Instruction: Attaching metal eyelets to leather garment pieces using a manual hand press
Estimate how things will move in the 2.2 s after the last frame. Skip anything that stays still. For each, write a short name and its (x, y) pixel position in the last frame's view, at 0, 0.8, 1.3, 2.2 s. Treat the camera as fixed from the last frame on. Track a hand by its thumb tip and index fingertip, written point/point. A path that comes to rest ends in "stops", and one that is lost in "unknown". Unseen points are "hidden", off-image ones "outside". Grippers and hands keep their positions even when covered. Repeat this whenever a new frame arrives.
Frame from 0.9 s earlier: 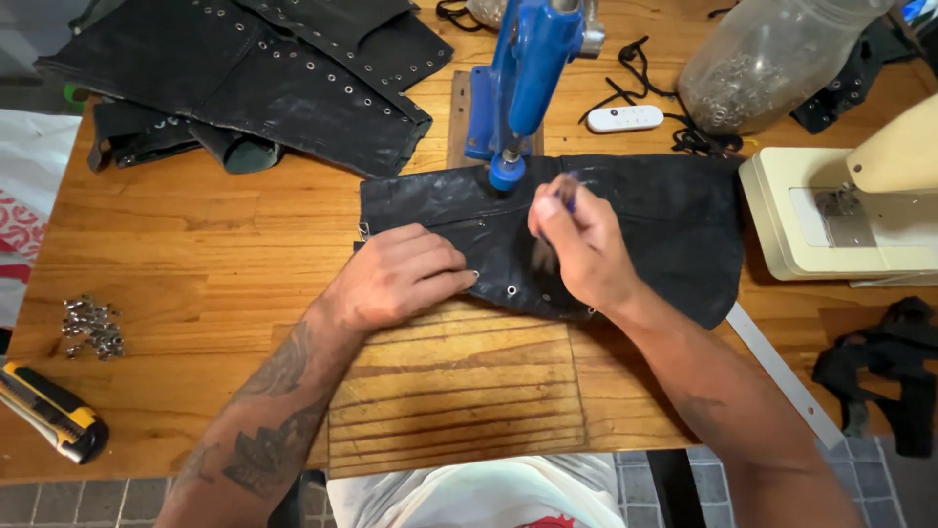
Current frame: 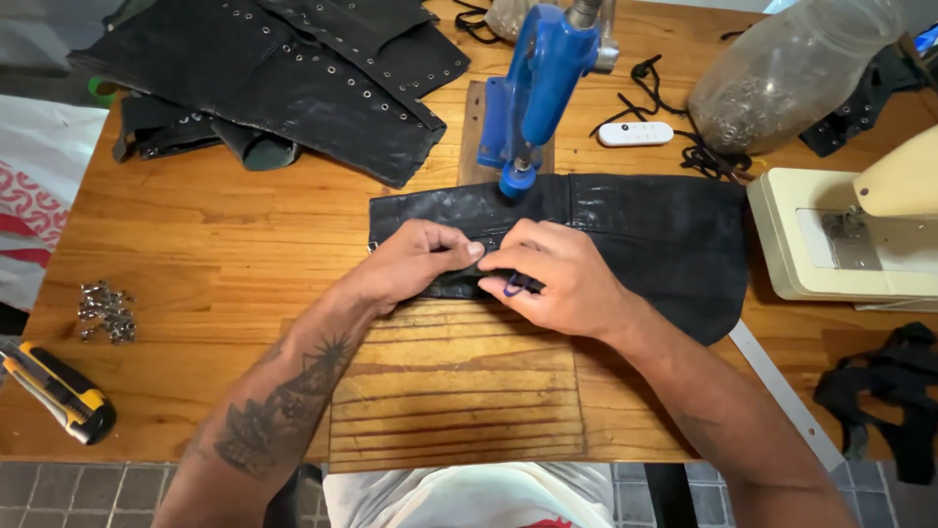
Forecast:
black leather garment piece with eyelets: (572, 242) (552, 239) (558, 252) (564, 227)
small purple hand tool: (517, 283) (526, 264) (532, 274) (584, 150)
left hand: (476, 250)/(481, 260) (484, 292)/(481, 269) (475, 281)/(482, 267) (519, 150)/(519, 136)
right hand: (484, 275)/(478, 265) (485, 270)/(482, 264) (509, 282)/(505, 252) (559, 159)/(557, 169)

